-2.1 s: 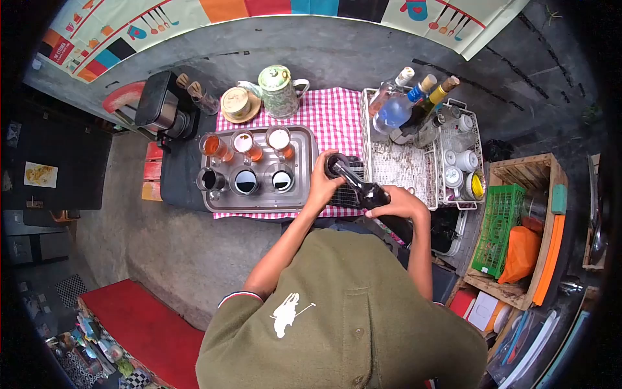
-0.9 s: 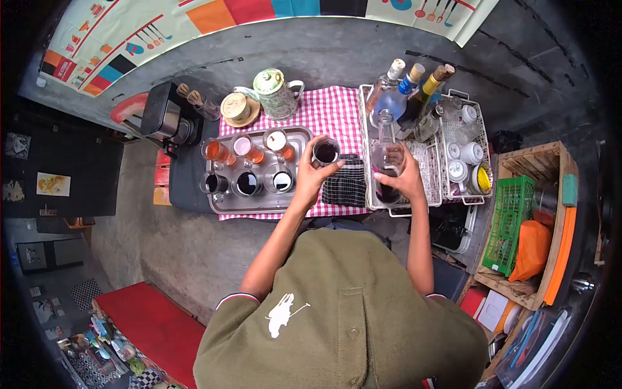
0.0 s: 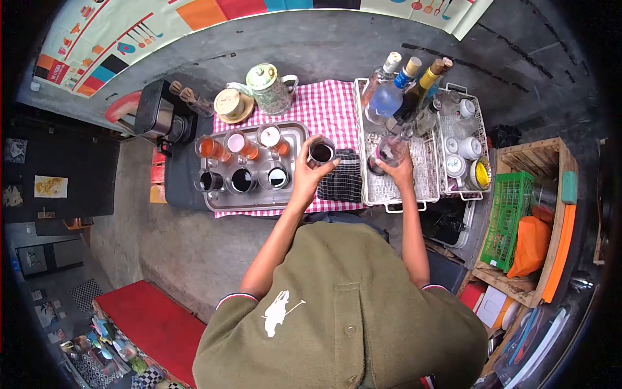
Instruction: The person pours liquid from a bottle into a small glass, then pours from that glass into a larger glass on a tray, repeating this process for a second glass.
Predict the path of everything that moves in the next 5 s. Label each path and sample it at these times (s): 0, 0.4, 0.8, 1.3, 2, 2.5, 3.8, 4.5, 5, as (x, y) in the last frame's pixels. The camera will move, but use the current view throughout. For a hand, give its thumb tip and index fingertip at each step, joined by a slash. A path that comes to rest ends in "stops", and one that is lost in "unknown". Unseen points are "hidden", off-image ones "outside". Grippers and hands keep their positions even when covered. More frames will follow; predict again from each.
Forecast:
small clear glass: (322, 153) (322, 151) (320, 156) (312, 165) (290, 168) (290, 165) (292, 172) (286, 173) (266, 172)
larger glass of dark drink: (278, 177) (278, 177) (278, 177) (278, 177) (278, 177) (278, 177) (277, 177) (277, 186) (265, 177)
left hand: (338, 163)/(322, 137) (337, 162)/(322, 135) (336, 168)/(320, 140) (326, 176)/(311, 147) (298, 181)/(286, 150) (279, 191)/(261, 164) (285, 191)/(260, 166) (283, 202)/(258, 171) (274, 196)/(245, 158)
right hand: (376, 161)/(393, 141) (376, 167)/(400, 143) (421, 176)/(435, 157) (327, 187)/(338, 152) (285, 181)/(292, 152) (282, 178)/(291, 150) (285, 185)/(294, 159) (278, 188)/(286, 159) (263, 190)/(267, 153)

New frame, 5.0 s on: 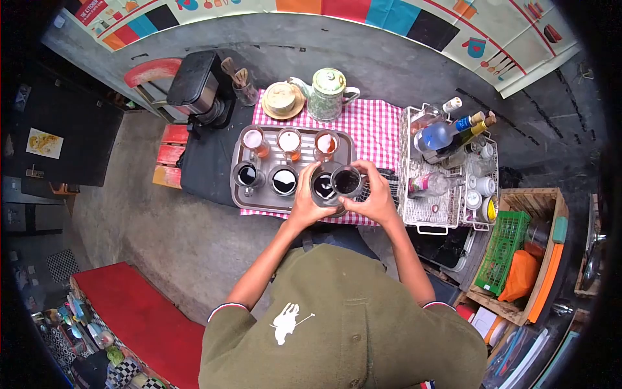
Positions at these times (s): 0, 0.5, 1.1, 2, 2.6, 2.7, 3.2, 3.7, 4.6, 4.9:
small clear glass: (348, 182) (347, 185) (345, 187) (350, 191) (351, 190) (351, 189) (349, 189) (345, 189) (343, 192) (343, 195)
larger glass of dark drink: (327, 185) (329, 187) (331, 187) (337, 190) (339, 188) (339, 188) (337, 188) (333, 188) (332, 191) (332, 194)
left hand: (338, 205)/(316, 162) (341, 207)/(320, 165) (343, 208)/(321, 167) (347, 211)/(328, 168) unknown
right hand: (341, 199)/(352, 163) (340, 199)/(353, 168) (341, 202)/(349, 171) (347, 205)/(354, 173) (349, 203)/(355, 172) (349, 203)/(355, 172) (348, 203)/(352, 171) (344, 203)/(348, 172) (343, 207)/(345, 174) (342, 208)/(345, 177)

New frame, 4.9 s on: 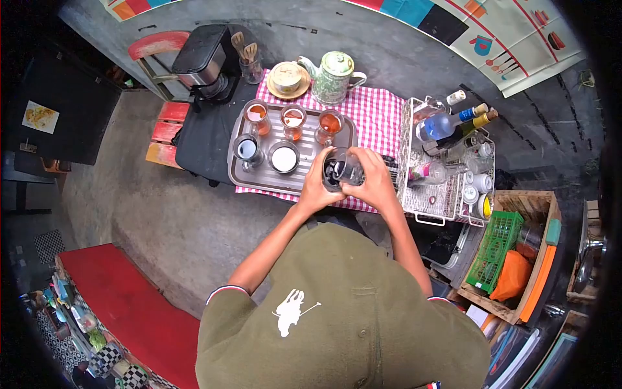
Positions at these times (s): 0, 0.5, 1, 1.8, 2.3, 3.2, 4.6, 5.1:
small clear glass: (349, 170) (348, 172) (350, 172) (356, 174) (356, 176) (367, 176) (391, 178) (389, 179)
larger glass of dark drink: (336, 170) (336, 172) (337, 171) (342, 174) (343, 176) (351, 178) (357, 177) (349, 176)
left hand: (345, 191)/(330, 148) (343, 193)/(330, 149) (344, 192)/(332, 149) (350, 196)/(339, 151) (351, 199)/(341, 154) (359, 198)/(350, 154) (369, 197)/(353, 151) (360, 194)/(344, 152)
right hand: (347, 184)/(351, 152) (346, 187)/(350, 153) (346, 187)/(351, 155) (353, 190)/(359, 157) (354, 193)/(359, 161) (360, 188)/(378, 178) (389, 186)/(390, 168) (383, 189)/(392, 168)

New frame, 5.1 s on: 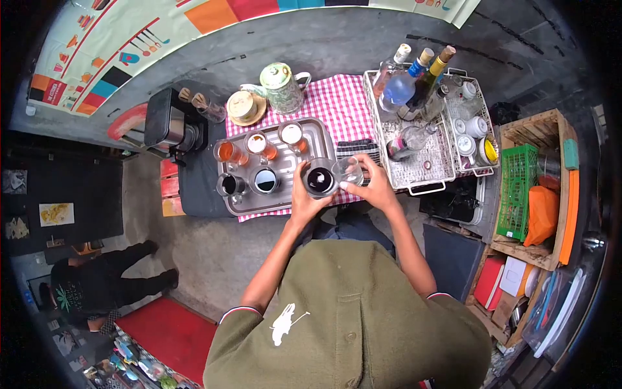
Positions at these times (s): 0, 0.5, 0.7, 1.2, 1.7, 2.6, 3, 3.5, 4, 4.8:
small clear glass: (349, 172) (329, 177) (328, 180) (324, 189) (324, 185) (322, 188) (339, 187) (368, 163) (384, 138) (384, 142)
larger glass of dark drink: (320, 179) (304, 177) stops
left hand: (334, 193)/(303, 161) (309, 193)/(291, 160) (306, 191)/(290, 159) (306, 190)/(292, 157) (306, 189)/(294, 155) (314, 207)/(318, 170) (337, 199)/(343, 171) (369, 179)/(375, 150) (392, 155)/(388, 125) (394, 158)/(387, 131)
right hand: (343, 185)/(351, 159) (318, 185)/(331, 169) (317, 188)/(331, 173) (312, 194)/(328, 181) (312, 190)/(328, 176) (308, 194)/(329, 176) (325, 192)/(348, 175) (391, 174)/(414, 166) (399, 145)/(434, 132) (396, 150)/(417, 139)

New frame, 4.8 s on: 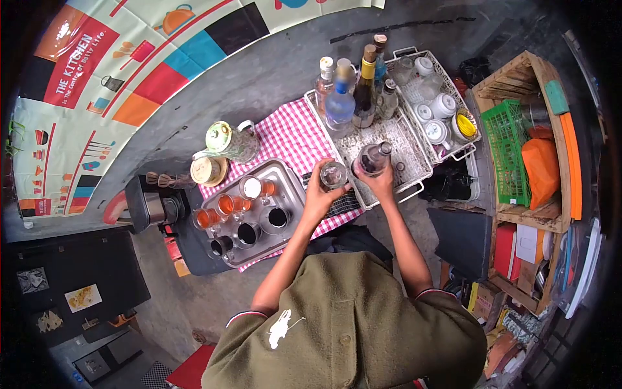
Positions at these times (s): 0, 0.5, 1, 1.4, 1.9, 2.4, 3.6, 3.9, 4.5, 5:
clear glass bottle with pink label: (373, 159) (390, 167) (380, 193) (357, 226) (342, 244) (337, 249) (333, 256) (335, 255) (341, 260) (344, 260)
small clear glass: (333, 175) (334, 182) (322, 193) (309, 213) (295, 228) (293, 224) (289, 219) (290, 218) (306, 216) (307, 219)
left hand: (348, 188)/(334, 161) (350, 196)/(335, 165) (338, 208)/(324, 176) (322, 230)/(312, 195) (306, 244)/(299, 212) (303, 242)/(297, 209) (299, 232)/(287, 202) (299, 232)/(289, 201) (310, 229)/(303, 200) (313, 233)/(307, 203)
right hand: (355, 171)/(376, 150) (371, 179)/(393, 153) (357, 214)/(377, 180) (333, 249)/(355, 212) (318, 266)/(340, 234) (320, 271)/(335, 237) (319, 277)/(333, 255) (321, 276)/(335, 256) (327, 281)/(345, 259) (330, 282)/(346, 262)

